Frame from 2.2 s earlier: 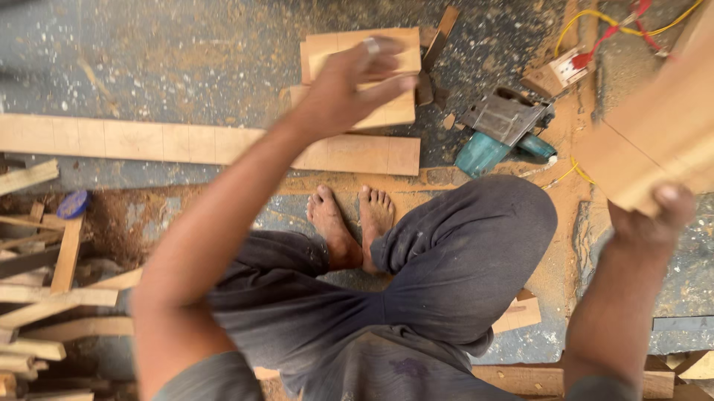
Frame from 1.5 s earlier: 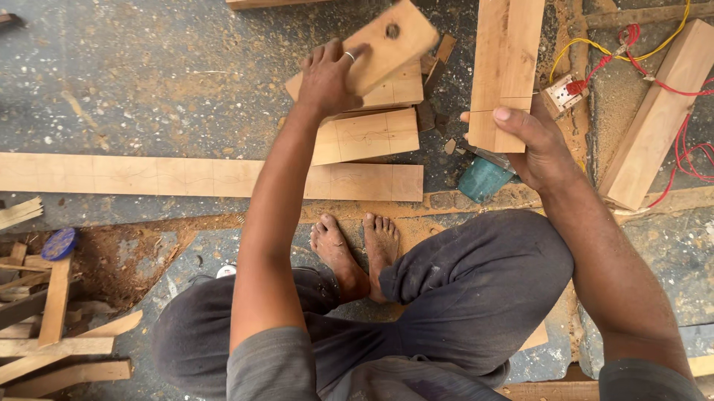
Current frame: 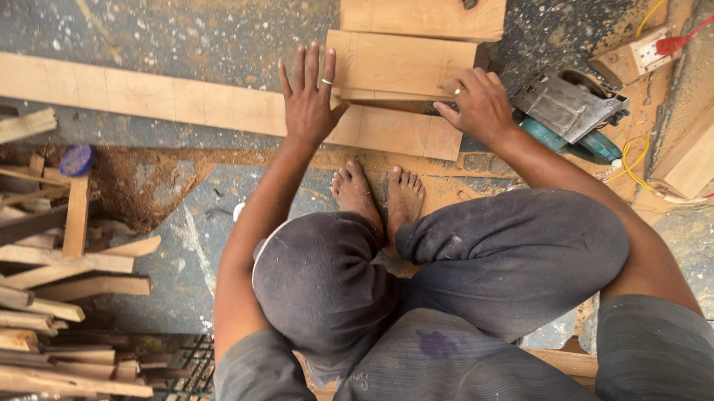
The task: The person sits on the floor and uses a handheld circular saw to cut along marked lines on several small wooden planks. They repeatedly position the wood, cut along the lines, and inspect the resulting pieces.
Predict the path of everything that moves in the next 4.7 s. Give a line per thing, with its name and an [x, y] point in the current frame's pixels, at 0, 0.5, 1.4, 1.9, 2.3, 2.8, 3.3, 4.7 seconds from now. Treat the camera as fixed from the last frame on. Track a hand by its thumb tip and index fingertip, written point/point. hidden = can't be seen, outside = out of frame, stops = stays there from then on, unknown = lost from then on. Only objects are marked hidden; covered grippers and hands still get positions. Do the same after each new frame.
teal handheld circular saw: [569, 114] [569, 114] [569, 114] [569, 114] [666, 92] outside hidden [575, 172]
long plank with pencil markings: [223, 106] [238, 108] [315, 72] [340, 18] [348, 24] [340, 15] outside [353, 23]
short plank with pencil markings: [402, 65] [415, 53] stops
left hand: [350, 105]/[328, 51] [298, 149]/[290, 84] [291, 117]/[275, 33] [350, 73]/outside [469, 45]/outside [509, 24]/outside [525, 33]/outside [524, 35]/outside
right hand: [437, 113]/[442, 92] [441, 153]/[437, 132] outside [681, 115]/[616, 123] [656, 106]/[629, 100] [690, 101]/[688, 94] outside outside

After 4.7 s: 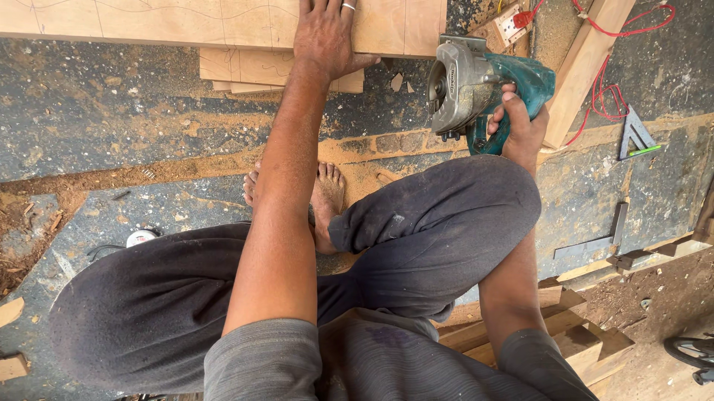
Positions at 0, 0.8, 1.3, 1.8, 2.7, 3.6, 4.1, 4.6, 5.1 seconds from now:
teal handheld circular saw: [486, 94] [456, 93] [454, 70] [464, 54] [468, 21] [526, 100] [552, 136] [586, 125] [628, 109]
long plank with pencil markings: [206, 20] hidden hidden [293, 32] [259, 31] [113, 13] outside [184, 4] outside
right hand: [508, 93]/[509, 88] [512, 85]/[513, 86] [521, 60]/[519, 63] [531, 43]/[531, 45] [531, 2]/outside unknown

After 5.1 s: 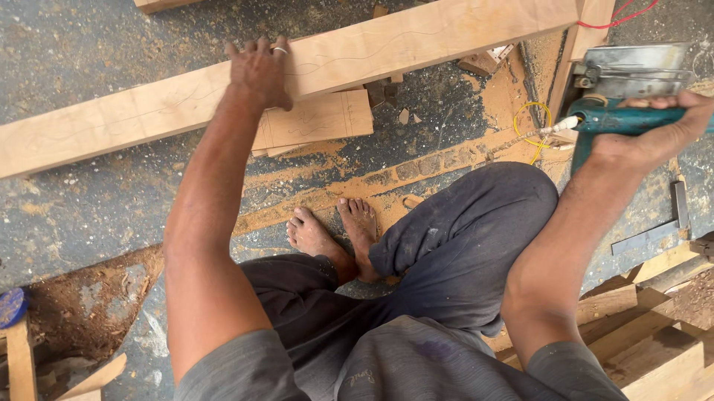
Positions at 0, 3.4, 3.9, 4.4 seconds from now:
teal handheld circular saw: [630, 100] [453, 66] [455, 56] [451, 40]
right hand: [700, 95]/[681, 108] [480, 59]/[481, 60] [480, 43]/[481, 42] [477, 23]/[474, 18]

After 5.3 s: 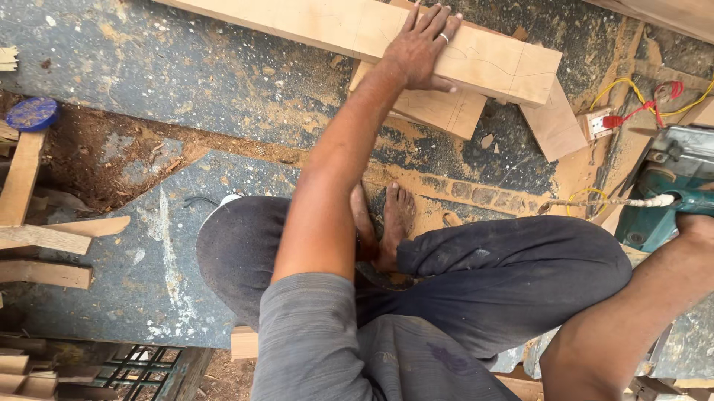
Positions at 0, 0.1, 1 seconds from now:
teal handheld circular saw: [675, 184] [670, 186] [702, 215]
long plank with pencil markings: [357, 28] [356, 22] [371, 4]
left hand: [451, 92]/[457, 9] [421, 90]/[424, 17] [374, 48]/outside
right hand: outside outside/[708, 189] outside

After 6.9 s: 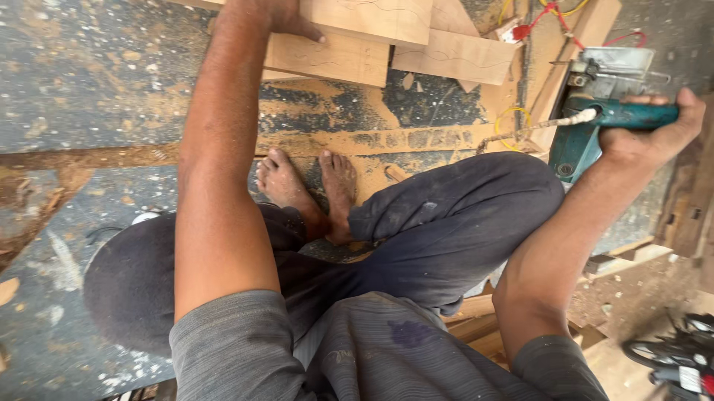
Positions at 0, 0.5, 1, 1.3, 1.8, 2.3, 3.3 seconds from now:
teal handheld circular saw: [602, 106] [584, 119] [565, 119] [573, 124] [576, 115] [589, 115] [585, 112]
long plank with pencil markings: [324, 13] [337, 13] [350, 13] [363, 18] [375, 30] [402, 34] outside
right hand: [690, 94]/[675, 108] [621, 115]/[614, 127] [604, 106]/[597, 118] [609, 105]/[601, 115] [639, 104]/[627, 117] [657, 99]/[645, 111] [650, 101]/[637, 114]

